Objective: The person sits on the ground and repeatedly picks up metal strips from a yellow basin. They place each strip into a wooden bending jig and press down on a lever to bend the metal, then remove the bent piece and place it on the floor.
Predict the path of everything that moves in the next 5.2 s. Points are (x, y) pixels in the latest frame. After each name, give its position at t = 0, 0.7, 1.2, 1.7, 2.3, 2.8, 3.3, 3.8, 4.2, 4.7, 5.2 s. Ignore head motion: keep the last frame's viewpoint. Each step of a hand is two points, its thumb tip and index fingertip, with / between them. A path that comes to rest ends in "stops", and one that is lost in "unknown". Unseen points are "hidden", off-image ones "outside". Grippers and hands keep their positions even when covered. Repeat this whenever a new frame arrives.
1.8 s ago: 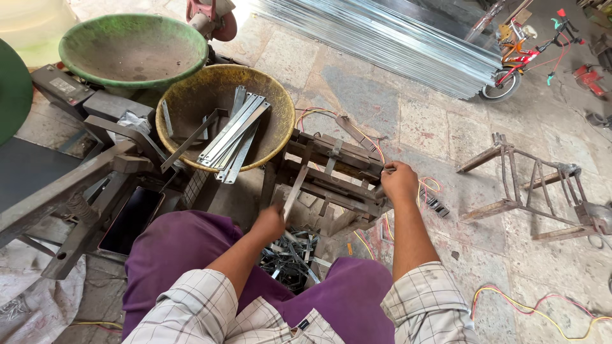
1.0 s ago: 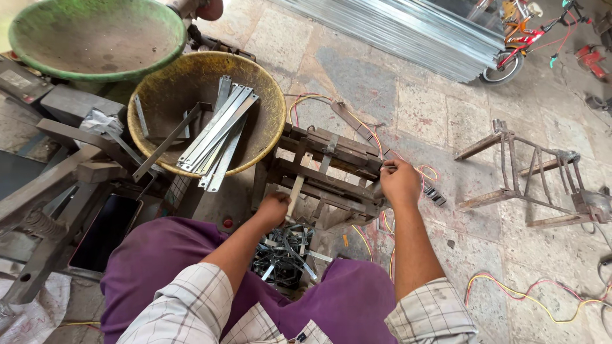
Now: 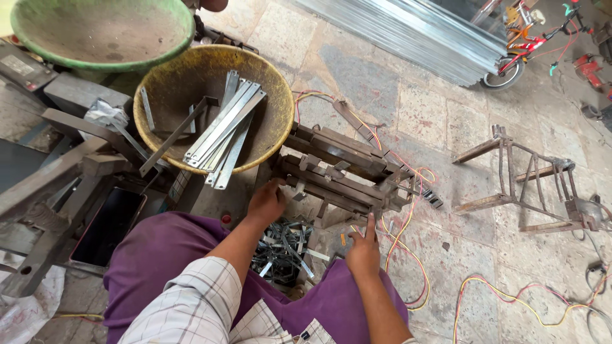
flat metal strip: hidden hidden hidden (234, 123) (289, 217) (302, 189) (302, 188) (300, 198) (304, 183) (308, 188) (303, 190)
bending jig lever: (377, 208) (385, 181) (385, 180) (387, 180) (393, 179) (391, 177) (386, 179) (381, 208) (389, 179) (397, 178) (396, 177)
left hand: (282, 191)/(282, 183) (298, 210)/(302, 204) (303, 200)/(306, 191) (249, 132)/(249, 133) (287, 222)/(285, 220) (300, 190)/(294, 190) (300, 191)/(295, 191) (292, 188)/(294, 182) (301, 194)/(305, 188) (301, 201)/(302, 192) (299, 200)/(296, 192)
right hand: (356, 245)/(350, 238) (383, 179)/(388, 171) (385, 175)/(389, 169) (386, 171)/(391, 166) (391, 172)/(395, 168) (389, 171)/(392, 167) (385, 176)/(389, 171) (364, 238)/(359, 228) (390, 173)/(392, 170) (398, 172)/(400, 167) (399, 169)/(400, 166)

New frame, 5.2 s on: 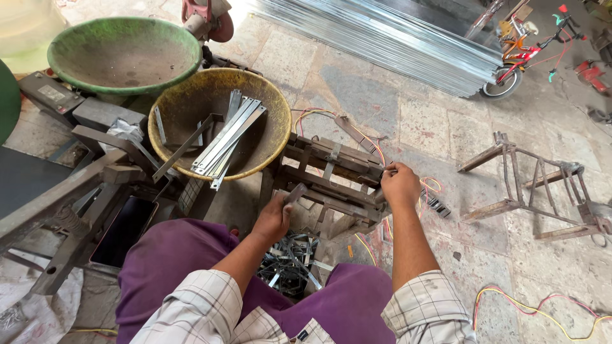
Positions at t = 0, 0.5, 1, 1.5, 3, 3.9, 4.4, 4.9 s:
flat metal strip: (295, 195) (291, 213) (296, 193) (299, 186) (302, 195) hidden hidden hidden
flat metal strip: hidden hidden hidden hidden hidden (222, 131) (236, 114) (236, 93)
left hand: (291, 204)/(288, 198) (286, 223)/(290, 230) (293, 200)/(294, 207) (295, 193)/(298, 201) (291, 215)/(295, 207) (220, 144)/(216, 135) (227, 133)/(225, 133) (221, 128)/(222, 126)
right hand: (387, 172)/(388, 169) (385, 172)/(387, 170) (383, 173)/(385, 171) (381, 174)/(383, 172) (376, 181)/(381, 174) (377, 177)/(380, 172) stops

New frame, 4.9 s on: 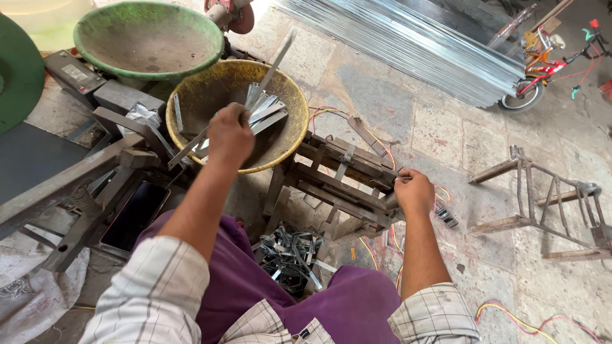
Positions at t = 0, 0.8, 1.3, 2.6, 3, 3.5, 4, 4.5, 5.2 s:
flat metal strip: (263, 84) (303, 223) (310, 199) (313, 186) (323, 193) (309, 204) (304, 211) (298, 212) (318, 183)
left hand: (245, 118)/(246, 116) (293, 242)/(295, 241) (306, 211)/(306, 208) (303, 195)/(313, 182) (311, 209)/(310, 204) (292, 219)/(289, 224) (289, 229)/(293, 228) (281, 229)/(287, 230) (309, 203)/(310, 203)
right hand: (397, 179)/(401, 174) (400, 180)/(404, 177) (398, 178)/(402, 176) (394, 192)/(395, 191) (402, 181)/(403, 177) (403, 181)/(405, 178) (401, 179)/(404, 176) (401, 179)/(403, 177) (403, 183)/(406, 181)

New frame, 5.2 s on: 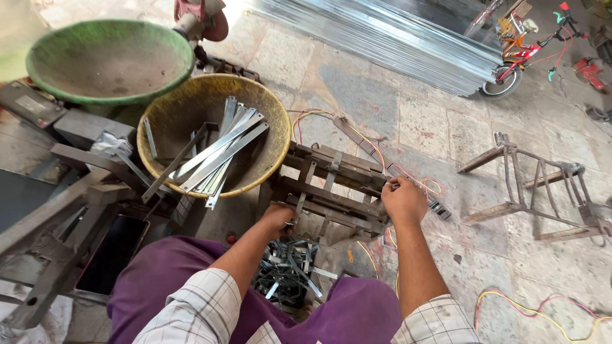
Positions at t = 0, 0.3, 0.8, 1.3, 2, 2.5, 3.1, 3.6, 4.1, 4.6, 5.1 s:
flat metal strip: (303, 194) (302, 193) (302, 190) (301, 197) (305, 203) (292, 252) hidden hidden hidden hidden hidden
flat metal strip: (225, 157) (225, 157) (225, 157) (225, 157) (225, 157) (225, 157) (226, 149) (292, 225) (284, 233) (296, 209) (296, 209)
bending jig lever: (386, 194) (385, 192) (384, 192) (377, 220) (384, 194) (383, 196) (386, 193) (387, 193) (385, 191) (382, 194) (378, 196)
left hand: (296, 214)/(297, 215) (296, 212)/(297, 214) (295, 211)/(297, 211) (295, 206)/(295, 211) (296, 224)/(300, 219) (291, 228)/(299, 218) (232, 152)/(230, 146) (280, 244)/(278, 245) (279, 236)/(279, 228) (290, 217)/(289, 213) (291, 216)/(290, 213)
right hand: (389, 186)/(392, 184) (386, 184)/(389, 181) (385, 184)/(388, 181) (360, 255)/(355, 242) (384, 189)/(389, 185) (381, 188)/(388, 183) (385, 186)/(389, 182) (387, 185)/(390, 182) (386, 184)/(388, 181) (382, 187)/(388, 182) (377, 193)/(384, 186)

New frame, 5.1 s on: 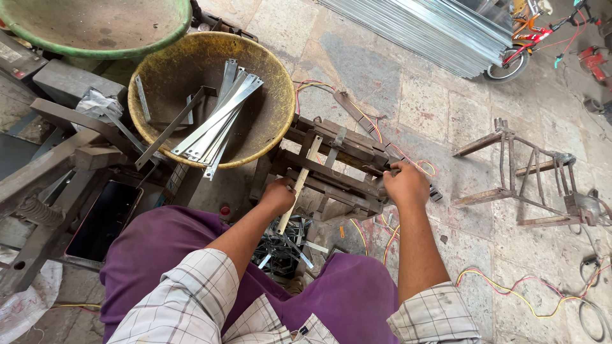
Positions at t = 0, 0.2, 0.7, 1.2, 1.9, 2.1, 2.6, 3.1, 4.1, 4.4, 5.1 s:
flat metal strip: (299, 184) (299, 183) (298, 200) (317, 189) (300, 202) (298, 196) (305, 172) (305, 177) (302, 217) hidden hidden
bending jig lever: (386, 178) (385, 185) (388, 204) (392, 174) (397, 178) (395, 176) (391, 175) (379, 208) (393, 176) stops
left hand: (294, 191)/(293, 188) (294, 190)/(292, 186) (293, 194)/(303, 177) (304, 207)/(303, 200) (291, 220)/(293, 220) (290, 213)/(293, 217) (300, 185)/(300, 189) (297, 185)/(300, 190) (291, 224)/(290, 218) (295, 206)/(302, 195) (218, 106)/(218, 103)
right hand: (386, 175)/(393, 168) (383, 188)/(386, 185) (378, 223)/(374, 217) (398, 168)/(400, 164) (400, 169)/(402, 167) (398, 166)/(401, 165) (395, 167)/(398, 165) (374, 214)/(376, 210) (390, 165)/(396, 160) (393, 165)/(398, 160) (395, 164)/(399, 161)

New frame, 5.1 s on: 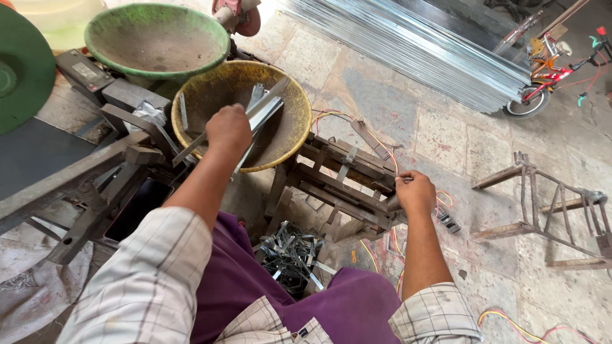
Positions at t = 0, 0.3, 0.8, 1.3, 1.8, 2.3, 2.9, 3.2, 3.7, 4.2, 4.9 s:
flat metal strip: (251, 114) (311, 194) (306, 209) (312, 200) (309, 209) (313, 194) (312, 185) (309, 212) (317, 192) (318, 185) (319, 182)
bending jig lever: (399, 191) (401, 190) (402, 191) (397, 190) (383, 221) (395, 198) (400, 191) (401, 192) (397, 191) (395, 193) (391, 200)
left hand: (239, 120)/(240, 118) (295, 217)/(297, 214) (301, 218)/(298, 216) (306, 211)/(305, 210) (309, 204)/(307, 201) (306, 206)/(312, 189) (295, 208)/(294, 209) (300, 229)/(300, 232) (310, 206)/(308, 205) (312, 198)/(312, 205) (312, 196)/(311, 203)
right hand: (397, 179)/(402, 177) (399, 180)/(403, 178) (400, 182)/(405, 180) (396, 183)/(402, 180) (367, 243)/(371, 233) (399, 193)/(400, 191) (404, 182)/(407, 180) (403, 183)/(406, 181) (400, 184)/(403, 181) (397, 185)/(401, 182) (391, 198)/(396, 193)

